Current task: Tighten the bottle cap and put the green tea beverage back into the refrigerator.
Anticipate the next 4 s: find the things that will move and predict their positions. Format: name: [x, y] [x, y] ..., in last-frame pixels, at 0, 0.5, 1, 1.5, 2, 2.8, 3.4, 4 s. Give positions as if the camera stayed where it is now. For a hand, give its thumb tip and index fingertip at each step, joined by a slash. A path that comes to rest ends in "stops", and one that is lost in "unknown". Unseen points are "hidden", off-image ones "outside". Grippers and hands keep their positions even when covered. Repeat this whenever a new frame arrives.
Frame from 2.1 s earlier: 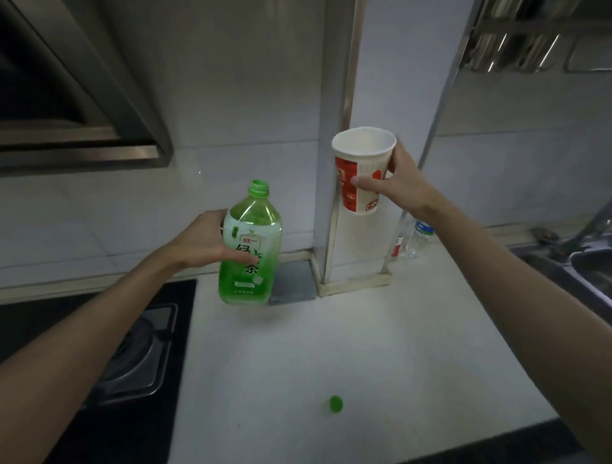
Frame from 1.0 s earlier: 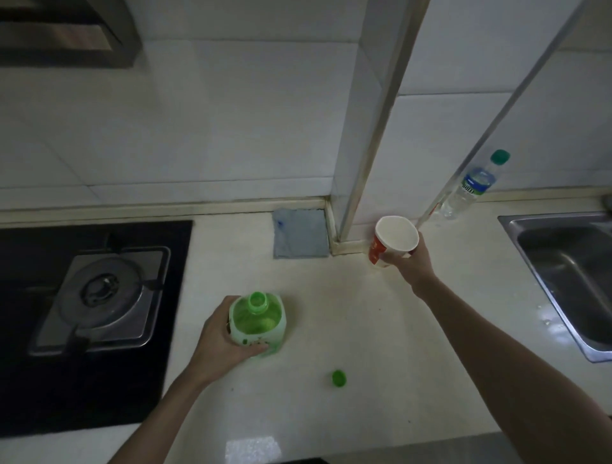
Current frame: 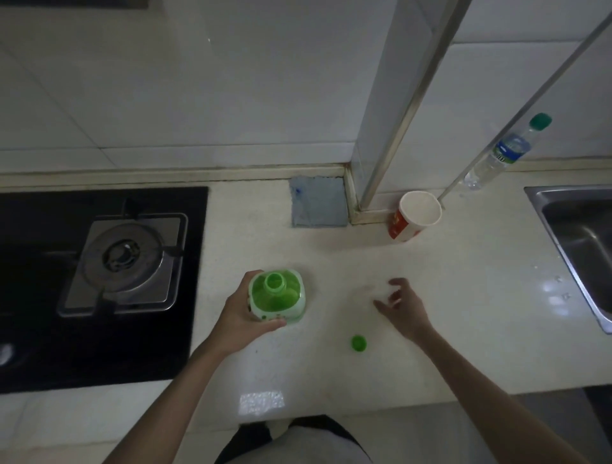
green bottle cap: [359, 342] [358, 343] [336, 301] [281, 275] [273, 280] hidden hidden hidden
right hand: [375, 303]/[389, 286] [342, 344]/[361, 330] [326, 304]/[330, 292] [273, 282]/[282, 274] [272, 284]/[262, 265] [242, 270]/[267, 255] [274, 283]/[272, 289] [242, 278]/[285, 269]

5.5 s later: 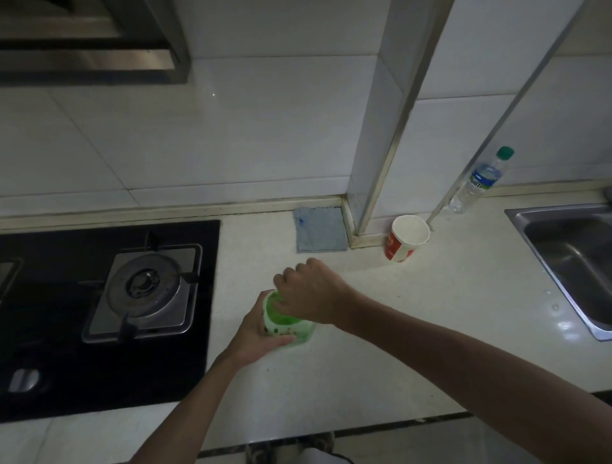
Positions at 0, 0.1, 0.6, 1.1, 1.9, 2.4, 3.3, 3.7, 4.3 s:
green tea bottle: [285, 321] [285, 321] [285, 322] [289, 313] [293, 238] [260, 101] hidden hidden hidden
green bottle cap: hidden hidden [282, 296] [288, 296] [304, 179] outside hidden hidden hidden
left hand: [295, 338]/[284, 296] [296, 338]/[284, 297] [295, 337]/[285, 300] [298, 339]/[285, 295] [287, 302]/[273, 244] [255, 206]/[240, 141] outside unknown
right hand: [268, 295]/[287, 287] [288, 305]/[275, 285] [268, 287]/[295, 287] [295, 336]/[295, 282] [293, 249]/[297, 198] [261, 91]/[268, 1] unknown

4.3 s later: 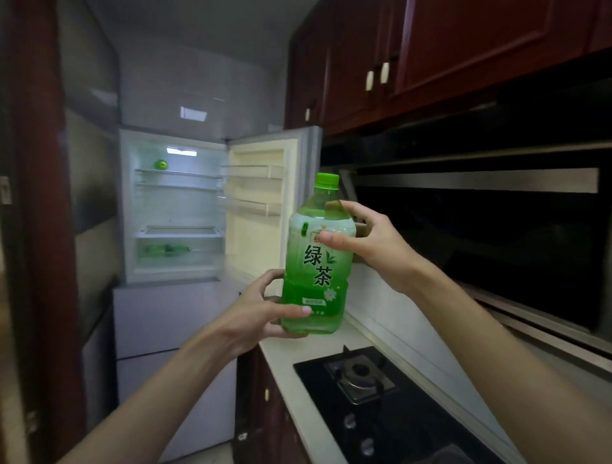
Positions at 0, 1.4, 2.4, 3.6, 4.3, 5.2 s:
green tea bottle: [318, 260] [204, 233] [209, 224] [225, 230] [236, 245] [235, 253]
green bottle cap: [327, 181] [205, 194] [213, 199] [229, 213] [242, 225] [242, 234]
left hand: [308, 321]/[302, 278] [202, 264]/[200, 248] [210, 250]/[213, 235] [226, 256]/[235, 241] [230, 265]/[245, 255] [233, 270]/[244, 263]
right hand: [324, 239]/[324, 208] [203, 223]/[208, 207] [207, 220]/[216, 208] [224, 231]/[231, 217] [235, 245]/[249, 235] [234, 252]/[247, 242]

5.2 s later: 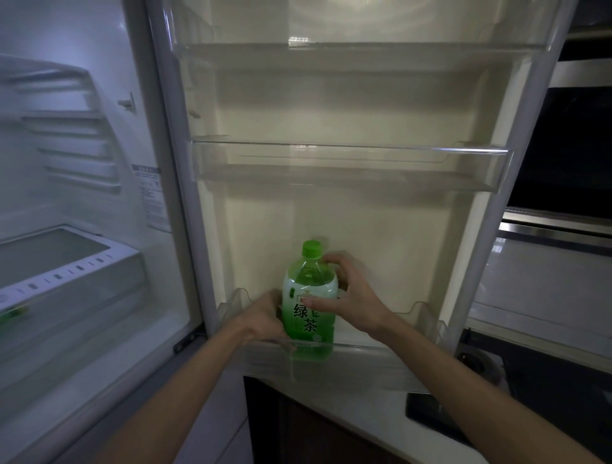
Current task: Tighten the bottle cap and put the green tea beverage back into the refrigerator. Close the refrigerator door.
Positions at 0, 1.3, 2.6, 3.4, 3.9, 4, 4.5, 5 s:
green tea bottle: [310, 306] [423, 312] [423, 312] hidden hidden hidden hidden hidden
green bottle cap: [312, 249] [407, 251] [407, 251] hidden hidden hidden hidden hidden
white upper refrigerator door: [354, 182] [313, 159] [361, 180] [268, 151] outside outside outside outside
left hand: [300, 344]/[304, 311] [596, 279]/[586, 205] outside unknown
right hand: [303, 304]/[317, 263] [551, 155]/[540, 145] outside/[568, 123] unknown

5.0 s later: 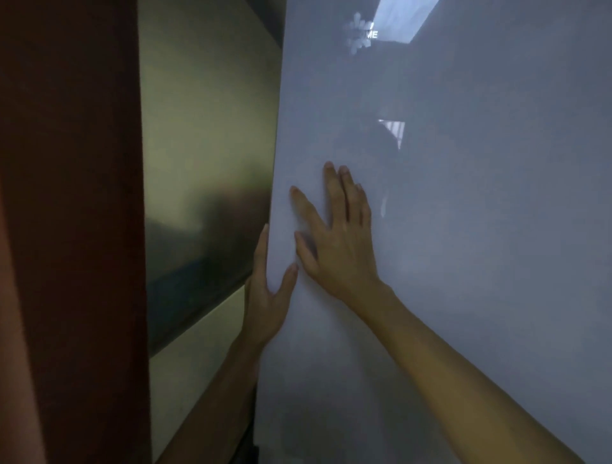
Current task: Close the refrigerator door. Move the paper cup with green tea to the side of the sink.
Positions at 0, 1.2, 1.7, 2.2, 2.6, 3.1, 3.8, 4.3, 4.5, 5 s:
white upper refrigerator door: [440, 230] [440, 234] outside outside outside outside outside outside outside hidden
left hand: [297, 263]/[266, 228] [309, 264]/[270, 232] [313, 347]/[284, 289] outside unknown
right hand: [302, 226]/[303, 180] [318, 244]/[314, 205] [363, 359]/[371, 301] outside unknown

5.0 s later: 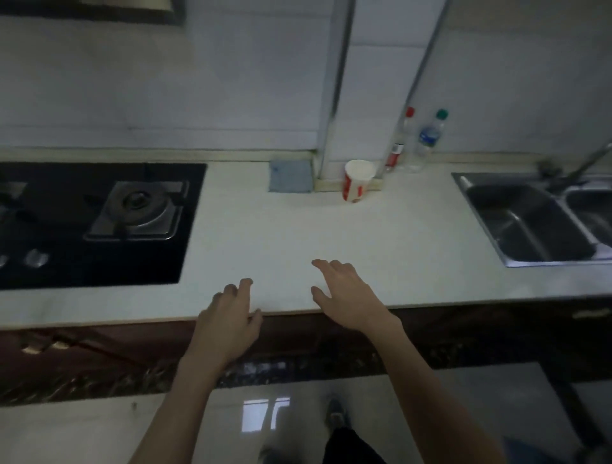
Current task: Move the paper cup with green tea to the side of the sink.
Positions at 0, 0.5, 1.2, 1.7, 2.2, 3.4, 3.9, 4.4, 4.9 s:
red and white paper cup: [358, 181] [358, 181] [358, 181] [358, 181] [357, 185] [397, 145] [452, 148] [585, 186] outside
left hand: [260, 304]/[251, 278] [361, 259]/[349, 237] [342, 217]/[333, 202] [344, 197]/[337, 184] [362, 188]/[348, 178] [394, 162]/[384, 136] [448, 170]/[441, 137] [595, 214]/[589, 175] outside
right hand: [314, 283]/[314, 256] [404, 257]/[401, 236] [394, 224]/[398, 202] [379, 200]/[387, 175] [355, 184]/[368, 156] [389, 141]/[416, 108] [446, 138]/[483, 107] [593, 181]/outside outside

